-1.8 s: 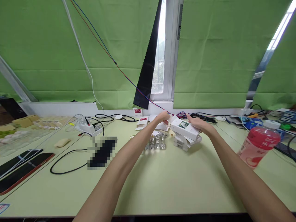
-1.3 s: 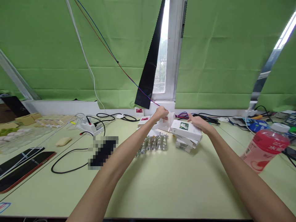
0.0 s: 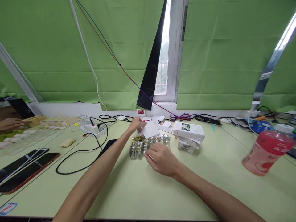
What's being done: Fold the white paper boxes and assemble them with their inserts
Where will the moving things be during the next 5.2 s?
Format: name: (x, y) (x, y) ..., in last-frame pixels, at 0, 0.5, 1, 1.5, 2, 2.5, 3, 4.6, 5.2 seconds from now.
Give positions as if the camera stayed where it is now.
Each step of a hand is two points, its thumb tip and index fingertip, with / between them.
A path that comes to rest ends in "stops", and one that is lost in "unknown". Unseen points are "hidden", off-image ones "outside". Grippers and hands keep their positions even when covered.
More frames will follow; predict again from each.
white box with pink flower picture: (145, 122) (146, 122) (146, 122) (146, 119) (146, 108) (149, 108) (143, 110) (167, 141) (159, 134)
left hand: (146, 121)/(144, 122) (147, 121)/(145, 120) (144, 126)/(141, 125) (144, 124)/(141, 122) (139, 117)/(142, 117) (141, 120)/(141, 123) (137, 123)/(137, 126) (151, 151)/(153, 152) (148, 146)/(147, 150)
right hand: (145, 155)/(149, 161) (145, 163)/(151, 168) (144, 163)/(151, 169) (144, 166)/(151, 171) (146, 165)/(147, 168) (143, 167)/(137, 161) (129, 170)/(123, 156) (153, 161)/(150, 155) (167, 138)/(159, 136)

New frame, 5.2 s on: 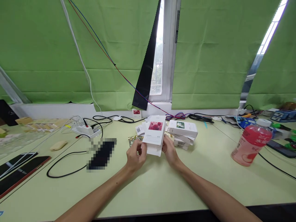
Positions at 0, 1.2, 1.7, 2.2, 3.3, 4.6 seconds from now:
white box with pink flower picture: (154, 132) (161, 133) (161, 133) (160, 134) (159, 133) (153, 131)
left hand: (144, 144)/(144, 147) (156, 149)/(153, 145) (157, 152)/(153, 148) (156, 151)/(153, 154) (154, 148)/(151, 151) (151, 141)/(148, 131)
right hand: (162, 135)/(155, 134) (167, 132)/(162, 129) (168, 131)/(163, 129) unknown

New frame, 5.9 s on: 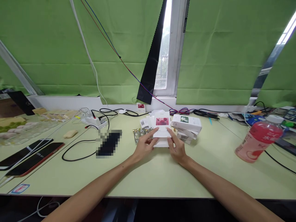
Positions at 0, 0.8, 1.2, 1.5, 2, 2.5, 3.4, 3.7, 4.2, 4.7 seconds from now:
left hand: (157, 138)/(157, 128) (157, 138)/(157, 128) (156, 139)/(156, 127) (158, 143)/(157, 127) (161, 146)/(157, 128) (159, 143)/(156, 128) (159, 143)/(151, 142) (158, 142)/(151, 143) (157, 139)/(154, 139) (156, 139)/(153, 140)

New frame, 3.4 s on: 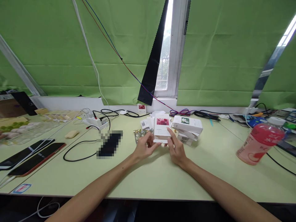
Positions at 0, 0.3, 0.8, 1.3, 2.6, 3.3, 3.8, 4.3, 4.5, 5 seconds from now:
left hand: (160, 144)/(152, 143) (159, 143)/(153, 144) (158, 140)/(155, 140) (157, 140)/(155, 141) (158, 138)/(153, 127) (158, 137)/(153, 125) (158, 139)/(157, 125) (158, 138)/(159, 128) stops

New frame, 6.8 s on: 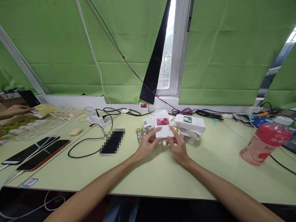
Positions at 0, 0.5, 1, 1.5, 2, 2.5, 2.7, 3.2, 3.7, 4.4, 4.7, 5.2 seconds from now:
white box with pink flower picture: (163, 125) (163, 125) (164, 126) (163, 126) (165, 125) (164, 130) (163, 131) (164, 139) stops
left hand: (161, 137)/(161, 128) (162, 138)/(161, 128) (160, 137)/(161, 129) (158, 134)/(161, 129) (161, 138)/(154, 122) (160, 136)/(157, 128) (159, 134)/(157, 129) (162, 137)/(157, 126) (160, 138)/(160, 131) (160, 141)/(159, 139) stops
right hand: (168, 136)/(168, 126) (168, 137)/(168, 126) (169, 136)/(168, 127) (172, 136)/(168, 127) (173, 135)/(174, 123) (170, 136)/(170, 129) (169, 136)/(169, 130) (170, 135)/(172, 127) (170, 137)/(169, 130) (168, 141)/(169, 132) (172, 139)/(170, 132) (173, 137)/(173, 131)

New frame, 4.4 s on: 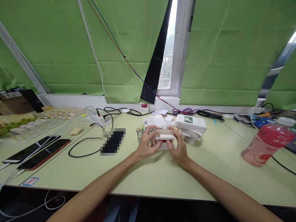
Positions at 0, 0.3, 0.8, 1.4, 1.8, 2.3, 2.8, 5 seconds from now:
left hand: (160, 142)/(160, 139) (160, 139)/(160, 139) (159, 137)/(160, 138) (161, 138)/(160, 134) (161, 138)/(161, 135) (154, 134)/(157, 128) (151, 131)/(154, 128) (159, 112)/(158, 109)
right hand: (169, 141)/(170, 132) (173, 139)/(171, 132) (174, 137)/(174, 131) (174, 136)/(174, 132) (174, 136)/(173, 130) (176, 137)/(177, 127) (172, 141)/(175, 133) (159, 156)/(157, 158)

